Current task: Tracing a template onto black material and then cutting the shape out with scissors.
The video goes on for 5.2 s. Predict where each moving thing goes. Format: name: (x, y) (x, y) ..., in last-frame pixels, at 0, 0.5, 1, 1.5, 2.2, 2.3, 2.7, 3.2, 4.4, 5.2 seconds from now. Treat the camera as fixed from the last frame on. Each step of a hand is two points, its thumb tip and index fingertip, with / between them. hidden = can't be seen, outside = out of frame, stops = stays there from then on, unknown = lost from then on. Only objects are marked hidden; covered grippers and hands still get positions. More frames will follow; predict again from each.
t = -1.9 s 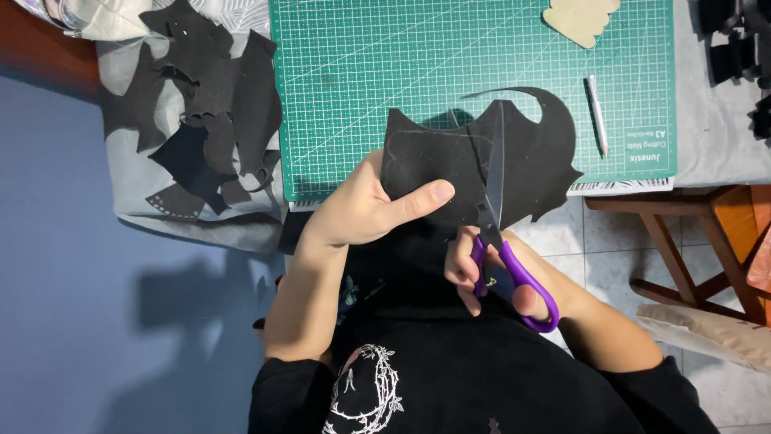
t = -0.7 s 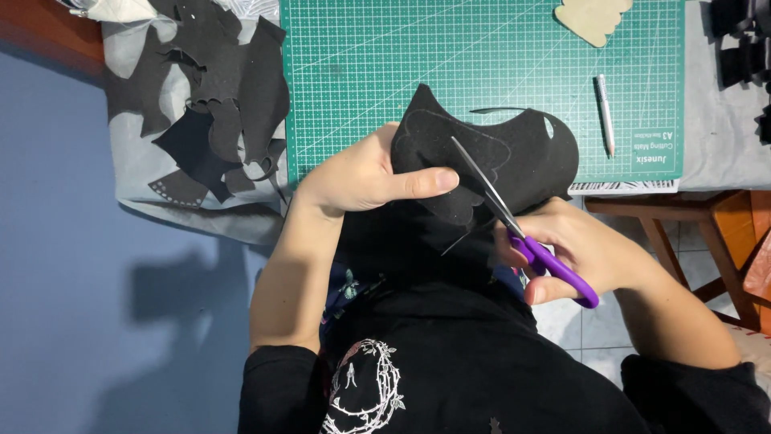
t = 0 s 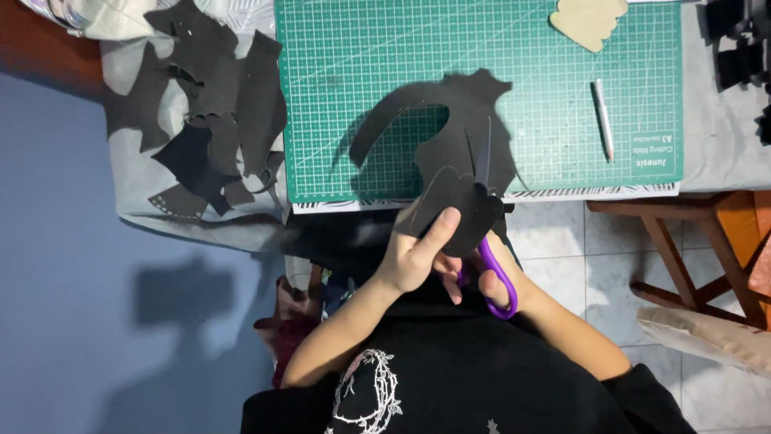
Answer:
purple-handled scissors: (484, 217) (482, 224) (487, 224) (485, 243) (469, 220) (469, 220) (474, 245) (508, 246) (504, 239) (487, 226)
black material with traced outline: (464, 175) (459, 177) (461, 178) (464, 187) (448, 169) (447, 168) (443, 150) (431, 133) (452, 152) (477, 171)
left hand: (453, 211)/(465, 229) (449, 217)/(458, 223) (449, 213)/(463, 228) (438, 219)/(449, 192) (451, 192)/(451, 165) (453, 179)/(456, 157) (441, 155)/(450, 149) (423, 132)/(425, 98) (436, 160)/(449, 157) (457, 184)/(457, 256)
right hand: (497, 281)/(452, 266) (490, 289)/(449, 269) (491, 290)/(459, 275) (490, 306)/(477, 285) (436, 282)/(447, 264) (436, 287)/(444, 264) (515, 305)/(454, 292) (558, 292)/(513, 308) (571, 294)/(507, 297) (502, 303)/(434, 267)

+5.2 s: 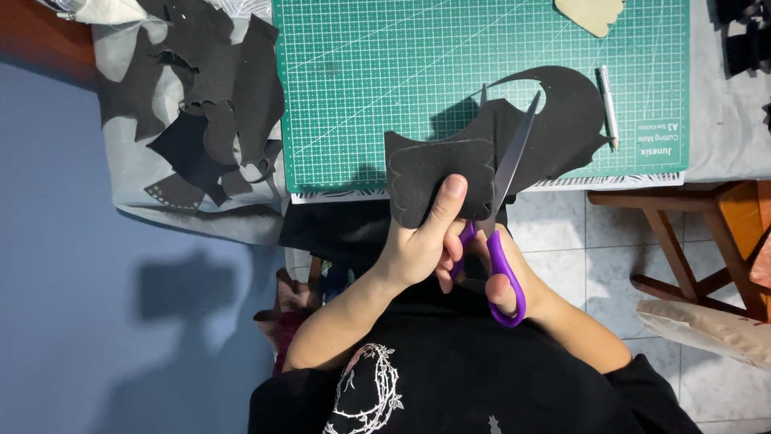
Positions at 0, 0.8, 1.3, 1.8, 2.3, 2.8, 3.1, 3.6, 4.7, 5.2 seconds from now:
purple-handled scissors: (489, 219) (495, 223) (498, 221) (513, 224) (527, 226) (526, 216) (505, 201) (492, 210) (496, 216) (509, 223)
black material with traced outline: (479, 163) (472, 159) (471, 160) (462, 164) (462, 165) (459, 155) (489, 154) (475, 167) (490, 179) (485, 180)
left hand: (458, 175)/(458, 251) (451, 183)/(461, 181) (446, 182)/(461, 148) (446, 182)/(464, 162) (445, 183)/(441, 196) (442, 155)/(448, 163) (462, 180)/(474, 172) (456, 172)/(458, 156) (459, 177)/(449, 199) (458, 176)/(444, 200)
right hand: (503, 299)/(434, 262) (513, 308)/(478, 276) (517, 308)/(501, 278) (522, 311)/(529, 277) (532, 311)/(560, 272) (524, 296)/(548, 260) (517, 286)/(483, 252) (512, 282)/(459, 254) (500, 275)/(460, 252) (521, 295)/(489, 273)

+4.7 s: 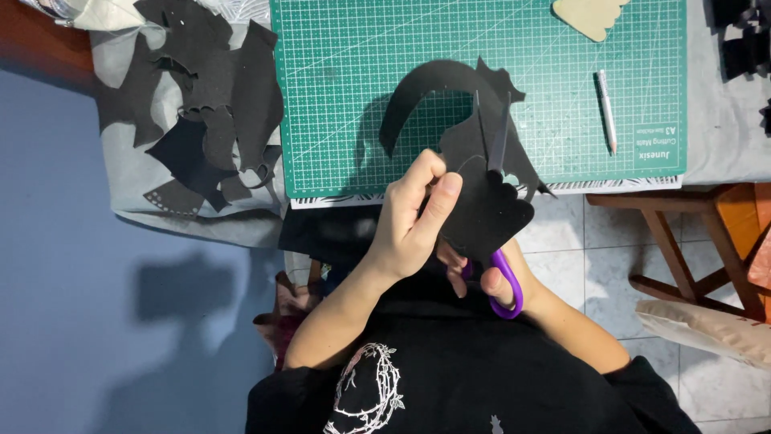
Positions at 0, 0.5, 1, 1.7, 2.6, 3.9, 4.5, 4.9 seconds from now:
purple-handled scissors: (492, 217) (504, 224) (509, 228) (502, 196) (505, 244) (495, 198) (502, 209) (512, 217)
black material with traced outline: (484, 181) (479, 181) (472, 195) (474, 166) (431, 111) (470, 145) (467, 146) (457, 142)
left hand: (454, 179)/(444, 201) (453, 178)/(439, 203) (453, 181)/(434, 206) (475, 269)/(460, 228) (434, 110)/(468, 96) (457, 157)/(468, 182) (453, 157)/(464, 144) (451, 164)/(450, 171)
right hand: (496, 275)/(456, 254) (516, 295)/(485, 274) (517, 311)/(511, 286) (472, 272)/(461, 257) (578, 310)/(495, 302) (506, 272)/(457, 244) (506, 291)/(486, 262) (518, 295)/(509, 267)

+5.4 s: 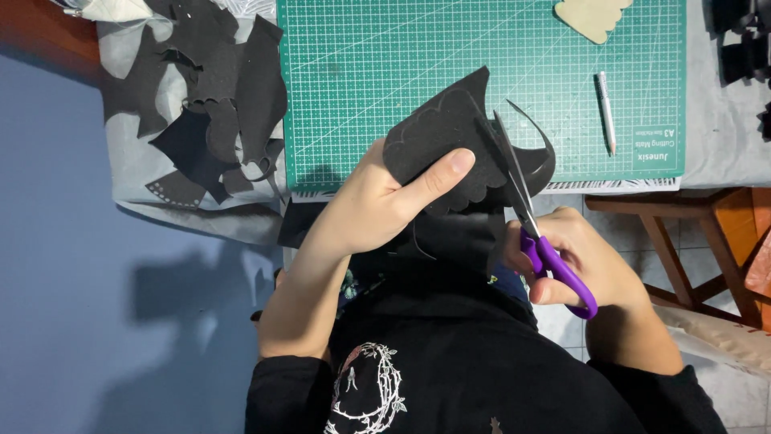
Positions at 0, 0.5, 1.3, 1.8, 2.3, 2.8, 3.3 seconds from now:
purple-handled scissors: (529, 224) (521, 220) (510, 211) (506, 195) (507, 167) (506, 167) (509, 159)
black material with traced outline: (460, 139) (453, 135) (454, 138) (456, 129) (478, 112) stops
left hand: (460, 164)/(453, 179) (476, 160)/(497, 142) (478, 166)/(501, 146) (480, 150)/(499, 132) (493, 133)/(469, 161) (489, 131)/(461, 156) (488, 140)/(467, 157)
right hand: (533, 305)/(539, 279) (509, 301)/(528, 273) (493, 288)/(514, 261) (478, 265)/(504, 250) (469, 238)/(477, 220) (463, 233)/(483, 221) (470, 225)/(483, 214)

